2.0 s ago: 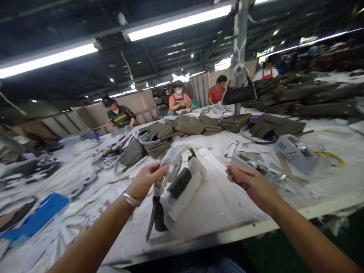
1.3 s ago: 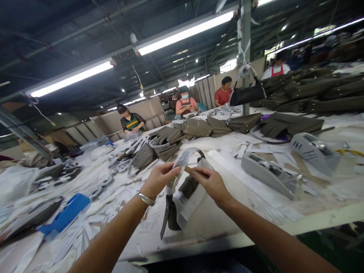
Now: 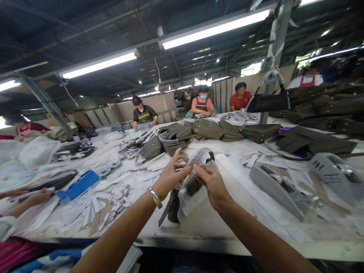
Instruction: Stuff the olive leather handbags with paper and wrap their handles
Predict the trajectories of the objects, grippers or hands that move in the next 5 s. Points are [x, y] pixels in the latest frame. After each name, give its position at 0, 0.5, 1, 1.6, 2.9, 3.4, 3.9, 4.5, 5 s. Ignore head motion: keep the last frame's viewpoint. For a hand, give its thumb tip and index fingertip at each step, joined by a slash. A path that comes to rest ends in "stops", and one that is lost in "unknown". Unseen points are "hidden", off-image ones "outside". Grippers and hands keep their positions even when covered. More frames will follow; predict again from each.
olive handbag in white wrapping: [191, 190] [190, 190] [193, 192] [196, 185] [198, 185] [197, 185] [195, 183] [193, 190] [191, 193]
small cardboard strip: [191, 167] [195, 172] [193, 170] [192, 168] [187, 170] [187, 170] [184, 167] [196, 172] [195, 173]
left hand: [191, 166]/[181, 149] [194, 168]/[193, 163] [193, 172]/[192, 163] [188, 171]/[189, 162] [190, 171]/[183, 165] [190, 171]/[184, 165] [189, 170]/[183, 163] [195, 175]/[191, 169] [194, 178]/[192, 171]
right hand: [194, 166]/[193, 171] [202, 171]/[198, 169] [196, 171]/[194, 169] [193, 170]/[195, 174] [279, 180]/[281, 176] [310, 182]/[306, 190] [323, 215]/[327, 225] [202, 176]/[199, 179] [198, 174]/[199, 183]

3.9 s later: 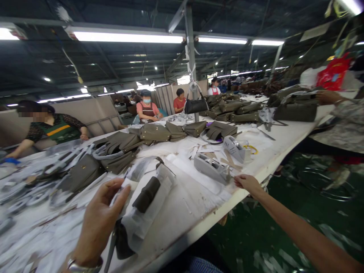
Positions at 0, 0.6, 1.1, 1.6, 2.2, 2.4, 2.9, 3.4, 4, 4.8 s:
olive handbag in white wrapping: [145, 199] [142, 208] [139, 213] [139, 217] [140, 215] [143, 216] [147, 207] [148, 200] stops
small cardboard strip: [129, 185] [144, 186] [142, 187] [148, 192] [139, 191] [146, 190] [140, 179] [140, 179] [140, 179] hidden
brown cardboard piece: hidden hidden hidden hidden hidden hidden hidden hidden [34, 237] [57, 201]
left hand: [132, 188]/[125, 182] [140, 191]/[135, 186] [139, 194]/[136, 188] [144, 196]/[138, 188] [129, 186]/[134, 189] [135, 186]/[136, 188] [115, 193]/[130, 189] [85, 258]/[72, 258] [51, 223]/[58, 227] [56, 184]/[84, 184]
right hand: [234, 178]/[237, 183] [144, 191]/[143, 194] [141, 190]/[146, 198] [149, 194]/[161, 205] [139, 191]/[144, 193] [143, 193]/[148, 195] [151, 199]/[154, 194] [159, 218]/[157, 209] [145, 231]/[141, 227] [76, 248]/[74, 216]

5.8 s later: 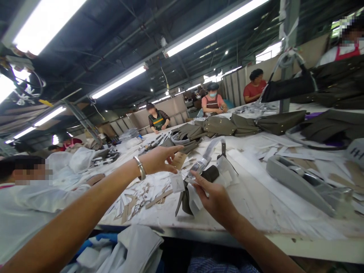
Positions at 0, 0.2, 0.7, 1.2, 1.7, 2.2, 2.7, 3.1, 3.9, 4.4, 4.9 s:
brown cardboard piece: [179, 161] [184, 164] [196, 175] [207, 177] [206, 172] [203, 180] [201, 186] [199, 190] [183, 179] [185, 179] [181, 178]
left hand: [177, 171]/[184, 147] [180, 167]/[189, 151] [193, 161]/[198, 152] [191, 149]/[198, 143] [208, 156]/[214, 149] [187, 173]/[189, 169] [187, 176]/[188, 178] [173, 172]/[176, 176] [176, 174]/[183, 172] [185, 177]/[190, 175] [172, 179]/[171, 172]
right hand: [196, 187]/[191, 172] [202, 176]/[199, 164] [199, 174]/[195, 168] [208, 175]/[202, 167] [204, 177]/[207, 156] [203, 181]/[204, 184] [190, 179]/[190, 178] [197, 193]/[197, 185] [186, 178]/[186, 164] [183, 179]/[187, 162] [190, 182]/[190, 171]

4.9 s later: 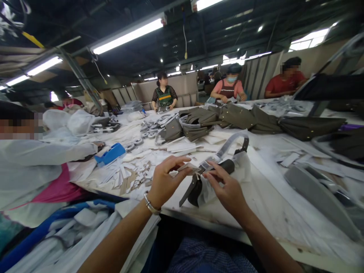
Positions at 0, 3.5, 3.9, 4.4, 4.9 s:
olive handbag with gold clasp: [236, 118] [227, 183] [222, 185] [220, 182] [220, 181]
left hand: [191, 169]/[190, 161] [195, 170]/[192, 168] [209, 208]/[217, 182] [211, 206]/[219, 183] [208, 200]/[220, 189]
right hand: [209, 176]/[208, 162] [273, 190]/[272, 178] [237, 213]/[232, 186] [230, 207]/[222, 181] [237, 204]/[225, 191]

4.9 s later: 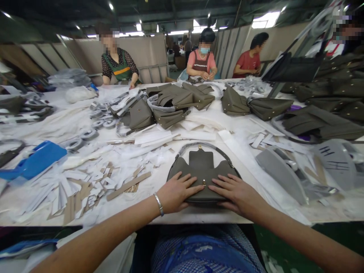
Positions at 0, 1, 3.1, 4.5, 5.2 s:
left hand: [192, 204]/[205, 189] [192, 202]/[206, 196] unknown
right hand: [221, 200]/[209, 189] [228, 203]/[209, 193] [222, 118]/[221, 117] [203, 198]/[194, 183] [210, 191]/[204, 187]

